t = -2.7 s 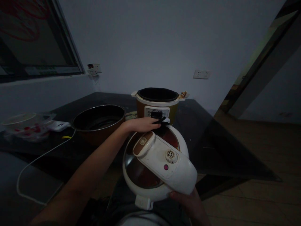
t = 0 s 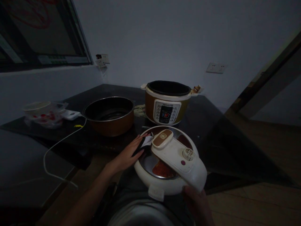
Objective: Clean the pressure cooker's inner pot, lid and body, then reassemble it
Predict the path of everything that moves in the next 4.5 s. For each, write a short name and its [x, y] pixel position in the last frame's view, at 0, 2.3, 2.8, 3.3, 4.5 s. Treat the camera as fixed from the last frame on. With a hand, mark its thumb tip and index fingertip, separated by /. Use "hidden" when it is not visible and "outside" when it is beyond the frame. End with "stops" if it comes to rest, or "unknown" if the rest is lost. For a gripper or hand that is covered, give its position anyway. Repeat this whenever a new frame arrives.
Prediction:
white and steel pressure cooker lid: [167, 161] [163, 153] [164, 155] [164, 157] [164, 152]
black and grey cleaning cloth: [145, 143] [204, 201] [177, 205] [168, 162] [195, 173]
left hand: [145, 151]/[149, 137] [199, 213]/[207, 198] [169, 207]/[192, 207] [165, 174]/[172, 148] [196, 185]/[207, 176]
right hand: [184, 186]/[185, 168] [196, 185]/[195, 180] unknown

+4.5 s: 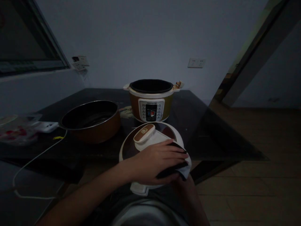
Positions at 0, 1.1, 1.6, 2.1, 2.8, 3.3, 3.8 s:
white and steel pressure cooker lid: [152, 149] [157, 155] [157, 155] [156, 157] stops
black and grey cleaning cloth: [178, 164] hidden hidden [148, 124] [160, 135] [144, 145] [169, 149]
right hand: [173, 172]/[172, 163] [179, 176]/[175, 159] [179, 175]/[174, 160] unknown

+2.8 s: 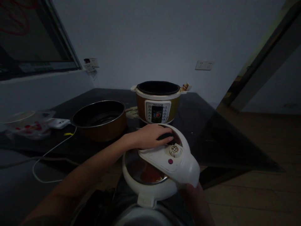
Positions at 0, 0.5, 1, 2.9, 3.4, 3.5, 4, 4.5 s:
black and grey cleaning cloth: [166, 137] [150, 146] [175, 151] [148, 128] [175, 133] [166, 133] [141, 134] [157, 128]
left hand: [173, 139]/[173, 138] [153, 144]/[159, 140] [183, 162]/[179, 139] [152, 122]/[153, 127] [176, 126]/[175, 131] unknown
right hand: [185, 182]/[179, 166] [187, 184]/[180, 167] [183, 182]/[179, 168] [192, 177]/[181, 162] [191, 178]/[182, 165] [191, 176]/[181, 165] [192, 178]/[182, 165] [191, 180]/[183, 163]

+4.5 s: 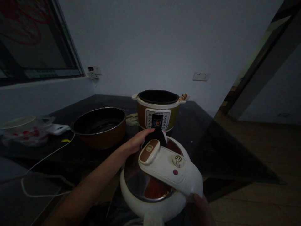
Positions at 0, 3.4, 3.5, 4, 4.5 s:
white and steel pressure cooker lid: [158, 176] [161, 168] stops
black and grey cleaning cloth: [157, 136] [146, 150] [153, 163] [155, 153] [164, 145]
left hand: [156, 129]/[160, 133] [147, 160]/[144, 138] [159, 187]/[161, 152] [151, 156]/[160, 141] [163, 145]/[165, 136]
right hand: [192, 193]/[184, 174] [186, 189]/[181, 170] stops

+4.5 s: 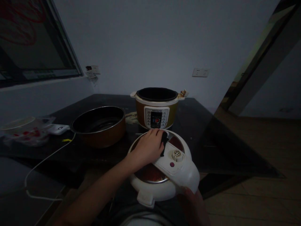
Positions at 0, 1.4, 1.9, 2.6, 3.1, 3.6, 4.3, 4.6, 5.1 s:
white and steel pressure cooker lid: [161, 164] [160, 166] [161, 166] [179, 164] [185, 162] [196, 154] [193, 136] [204, 134] [209, 139]
black and grey cleaning cloth: [163, 142] [149, 145] [151, 143] [140, 142] [137, 141] stops
left hand: [162, 142]/[164, 133] [152, 131]/[155, 126] [155, 128]/[159, 129] [141, 142]/[145, 136] [165, 174]/[171, 162] [175, 159]/[181, 145] [177, 142]/[179, 128] [186, 141]/[188, 124] [189, 118]/[188, 123]
right hand: [183, 185]/[180, 169] [184, 184]/[180, 169] [185, 184]/[182, 169] [208, 179]/[198, 167] [225, 171]/[208, 158] [222, 174]/[217, 156] [200, 144]/[200, 140] [211, 146]/[209, 150] [244, 137]/[239, 143]

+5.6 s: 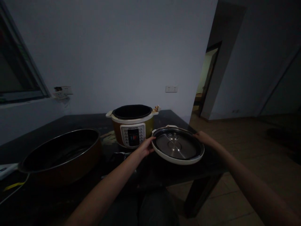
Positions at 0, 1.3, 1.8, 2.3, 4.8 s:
white and steel pressure cooker lid: [178, 146] [181, 144] stops
black and grey cleaning cloth: [115, 163] [115, 163] [115, 163] [120, 161] [160, 96]
left hand: [155, 136]/[156, 138] [163, 142]/[156, 135] [161, 140]/[155, 133] [133, 147]/[137, 144] [118, 118]/[121, 116]
right hand: [190, 135]/[191, 134] [193, 140]/[197, 143] [196, 136]/[197, 140] [209, 136]/[210, 136] [163, 94]/[164, 93]

